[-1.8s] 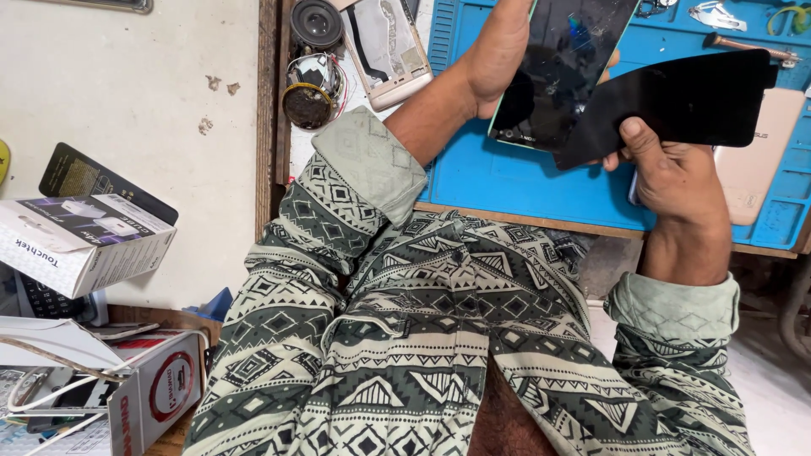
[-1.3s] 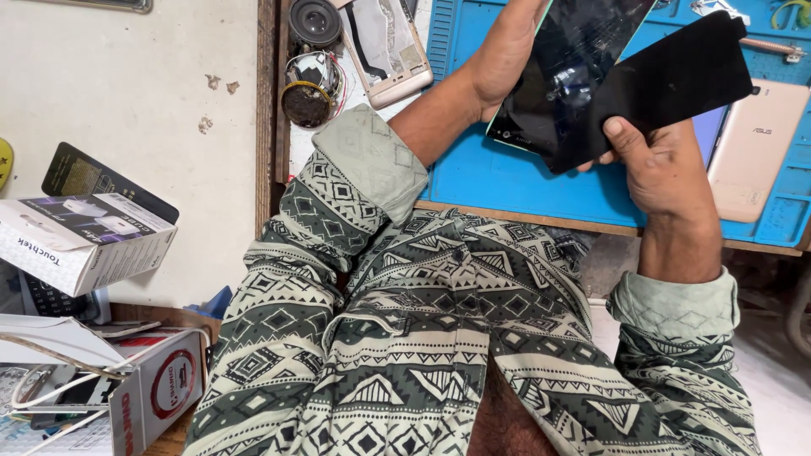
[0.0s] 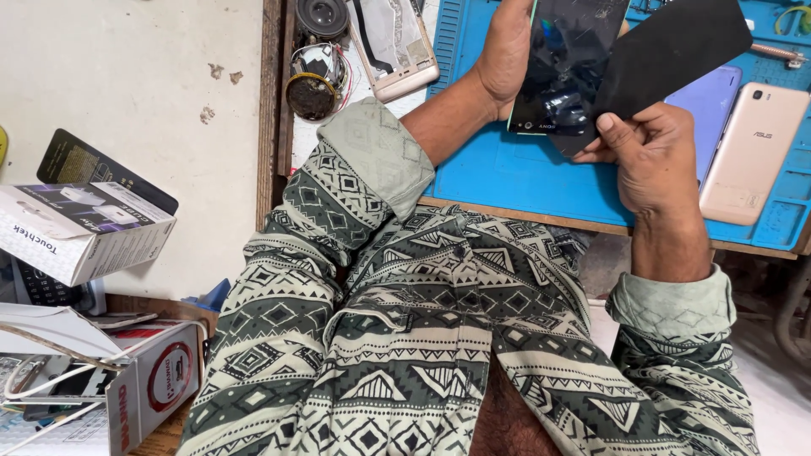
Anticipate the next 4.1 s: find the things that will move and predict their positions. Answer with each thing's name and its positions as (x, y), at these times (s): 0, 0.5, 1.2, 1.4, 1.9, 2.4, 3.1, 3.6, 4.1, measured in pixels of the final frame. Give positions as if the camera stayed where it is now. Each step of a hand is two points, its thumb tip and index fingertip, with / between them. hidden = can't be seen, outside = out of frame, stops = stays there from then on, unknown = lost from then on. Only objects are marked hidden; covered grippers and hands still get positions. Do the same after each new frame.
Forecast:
left hand: outside/(598, 5) outside/(608, 15) outside outside outside/(624, 5) outside/(612, 16) outside/(617, 11) outside/(615, 19) outside/(618, 26)
right hand: (602, 116)/(599, 126) (600, 117)/(592, 128) (599, 118)/(603, 133) (598, 119)/(598, 134) (598, 123)/(593, 135) (599, 120)/(596, 132) (600, 114)/(602, 103) (599, 113)/(600, 107) (598, 111)/(600, 110)

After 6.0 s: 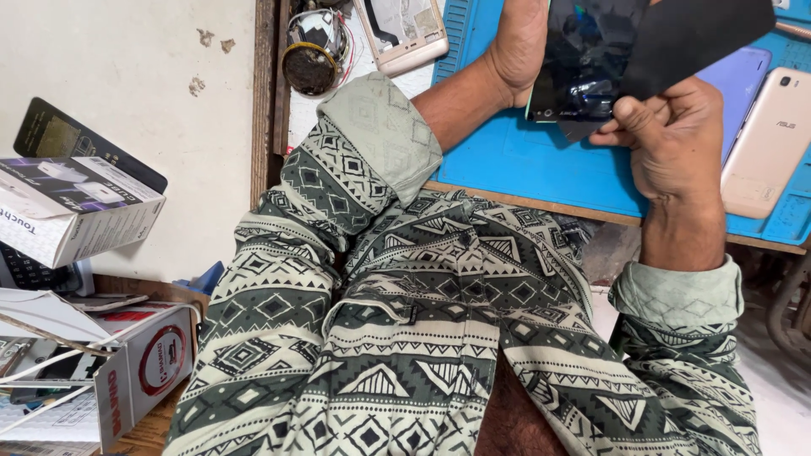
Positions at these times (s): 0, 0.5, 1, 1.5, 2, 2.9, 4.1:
black Sony smartphone with green edge: hidden hidden (590, 10) outside outside (593, 20) (585, 4)
thin black plastic sheet: (678, 43) (660, 14) (674, 4) outside outside (670, 44) (673, 47)
right hand: (623, 96)/(621, 95) (609, 100)/(612, 113) (612, 95)/(613, 109) (595, 91)/(586, 102) (617, 77)/(608, 78) (636, 69)/(631, 54) (635, 81)/(630, 50)

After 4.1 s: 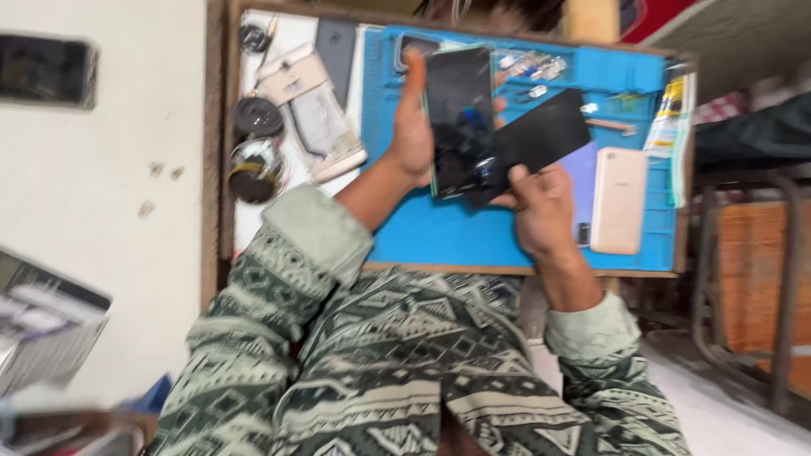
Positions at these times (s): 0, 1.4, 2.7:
thin black plastic sheet: (532, 143) (547, 139) (557, 150)
left hand: (407, 57)/(486, 63) (411, 69)/(484, 79) (415, 82)/(492, 97)
right hand: (513, 168)/(505, 147) (512, 173)/(503, 159) (508, 182)/(513, 162)

